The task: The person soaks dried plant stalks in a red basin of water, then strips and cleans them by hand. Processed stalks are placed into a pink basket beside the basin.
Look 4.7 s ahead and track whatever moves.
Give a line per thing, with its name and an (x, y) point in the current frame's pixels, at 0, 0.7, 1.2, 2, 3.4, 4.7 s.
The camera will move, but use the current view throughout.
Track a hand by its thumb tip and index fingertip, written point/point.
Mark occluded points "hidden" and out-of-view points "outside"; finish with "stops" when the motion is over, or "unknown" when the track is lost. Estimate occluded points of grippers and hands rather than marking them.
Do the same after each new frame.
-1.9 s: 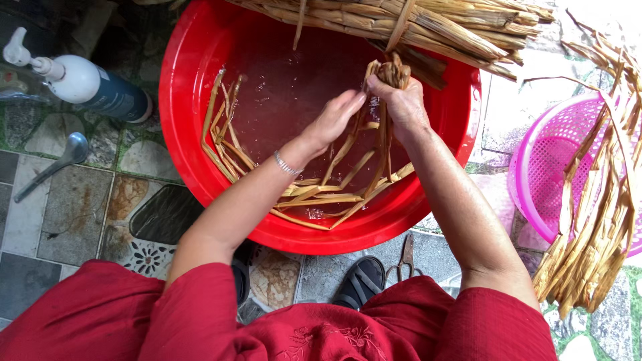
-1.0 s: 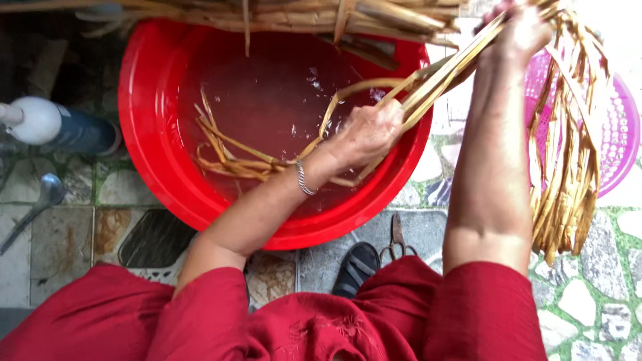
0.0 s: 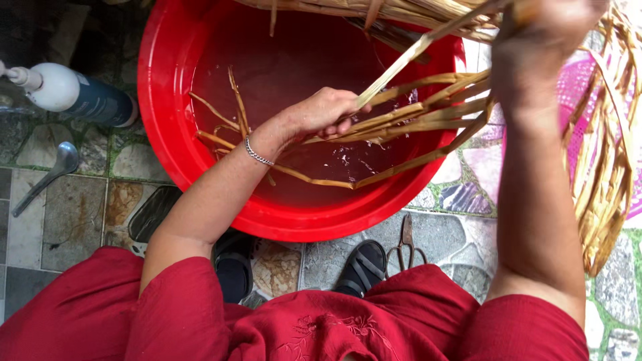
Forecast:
bunch of wet stalks: (411, 115) (377, 141) (372, 145) (365, 149) (376, 159) (385, 134)
left hand: (354, 104)/(365, 113) (314, 94)/(310, 77) (320, 99)/(322, 103) (332, 112)/(339, 91) (334, 113)/(344, 109) (417, 103)/(421, 109)
right hand: (526, 2)/(514, 2) (360, 99)/(364, 101) (361, 89)/(369, 101) (352, 102)/(350, 100) (373, 79)/(372, 71) (414, 21)/(406, 27)

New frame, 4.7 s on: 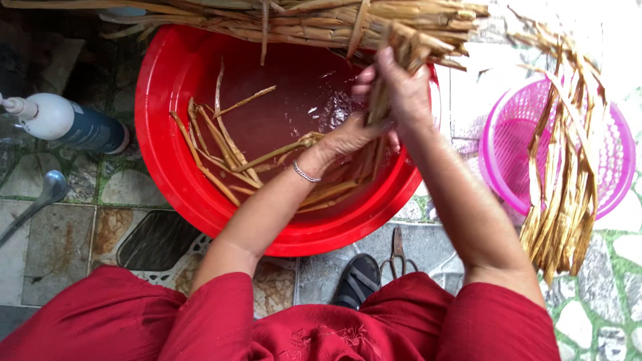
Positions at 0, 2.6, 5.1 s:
bunch of wet stalks: (369, 150) outside (562, 183)
right hand: (388, 52)/(381, 57) outside (379, 163)/(381, 142)

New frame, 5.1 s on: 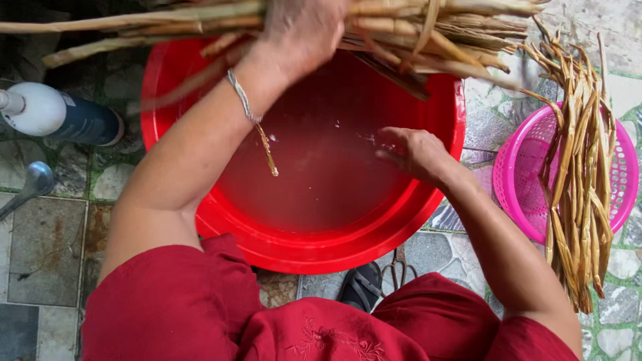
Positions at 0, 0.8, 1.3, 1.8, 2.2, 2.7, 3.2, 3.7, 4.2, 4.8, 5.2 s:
bunch of dried stalks: (296, 22) (304, 136) (297, 101) stops
long tan stalk: hidden hidden (306, 154) (235, 147) (259, 133) (255, 162) (254, 154) (268, 112) (258, 137) (255, 124) (267, 158)
left hand: (332, 20)/(332, 16) (309, 162)/(329, 144) (311, 166)/(296, 164) (301, 161)/(299, 152) (317, 167)/(327, 144) (337, 177)/(339, 171) (327, 167)/(326, 147) (317, 143)/(334, 120) (321, 141)/(315, 150) (331, 140)/(327, 137) (340, 159)/(338, 150)
right hand: (380, 155)/(381, 134) (371, 173)/(362, 155) (407, 149)/(402, 140) (345, 174)/(347, 158) (352, 166)/(349, 163) (353, 172)/(356, 174) (355, 166)/(358, 162) (357, 160)/(355, 154) (365, 147)/(366, 151) (360, 147)/(363, 146) (357, 148)/(359, 153)

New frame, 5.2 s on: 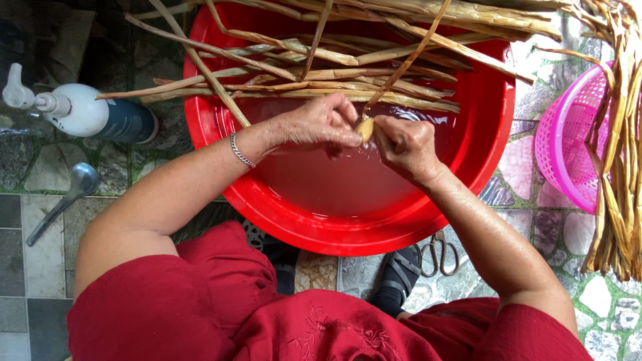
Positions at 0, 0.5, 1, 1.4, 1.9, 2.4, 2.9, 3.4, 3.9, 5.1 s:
long tan stalk: (276, 138) (287, 136) (287, 140) (311, 120) (318, 109) (343, 116) (352, 118) (355, 121) stops
left hand: (354, 137)/(352, 127) (362, 133)/(360, 123) (352, 118)/(347, 123) (321, 131)/(320, 111) (320, 119)/(331, 96) (338, 122)/(332, 127) (342, 125)/(338, 126) (355, 128)/(363, 110) (352, 116)/(348, 116) (333, 130)/(329, 138)
right hand: (373, 124)/(375, 130) (364, 124)/(371, 131) (357, 131)/(371, 142) (399, 116)/(399, 118) (372, 128)/(370, 133) (377, 111)/(373, 104) (371, 115)/(375, 121) (366, 116)/(368, 117) (362, 119)/(367, 129) (371, 121)/(373, 126)

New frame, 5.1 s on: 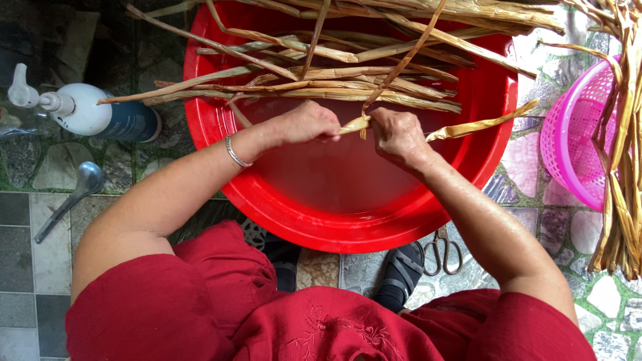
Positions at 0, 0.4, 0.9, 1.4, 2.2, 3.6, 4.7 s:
long tan stalk: (356, 124) (354, 118) (359, 127) (355, 143) (351, 132) (382, 97) (382, 97)
long tan stalk: hidden hidden hidden hidden hidden (275, 97) (293, 24)
left hand: (335, 129)/(332, 137) (334, 109)/(330, 102) (354, 135)/(355, 118) (349, 139)/(349, 137) (324, 105)/(318, 106) (349, 72)/(355, 65) (375, 19)/(379, 15)
right hand: (374, 120)/(376, 125) (363, 131)/(365, 126) (364, 128)/(371, 136) (354, 141)/(364, 146) (381, 139)/(384, 133) (400, 4)/(397, 6) (472, 34)/(474, 17)

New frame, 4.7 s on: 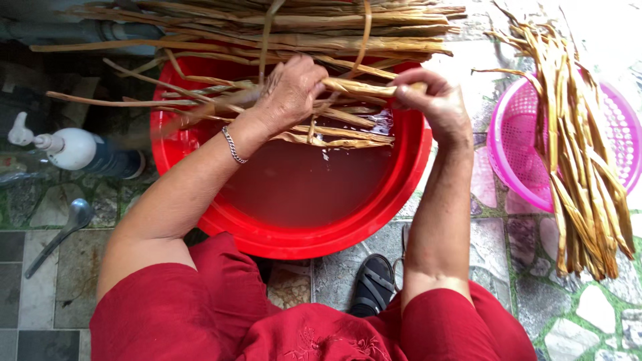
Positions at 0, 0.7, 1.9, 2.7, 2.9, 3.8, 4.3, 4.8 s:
long tan stalk: (256, 95) (263, 120) (246, 126) (248, 170) (248, 171) (288, 116) (297, 96) (304, 96)
left hand: (323, 86)/(325, 83) (322, 115)/(319, 123) (305, 92)/(296, 86) (331, 124)/(332, 112) (328, 119)/(326, 112) (294, 127)/(294, 111) (291, 104)/(298, 85) (280, 88)/(280, 94)
right hand: (400, 91)/(400, 78) (366, 94)/(365, 102) (331, 109)/(327, 112) (328, 115)/(331, 115) (329, 120)/(331, 119) (376, 105)/(375, 102) (338, 107)/(334, 98) (340, 104)/(337, 109)

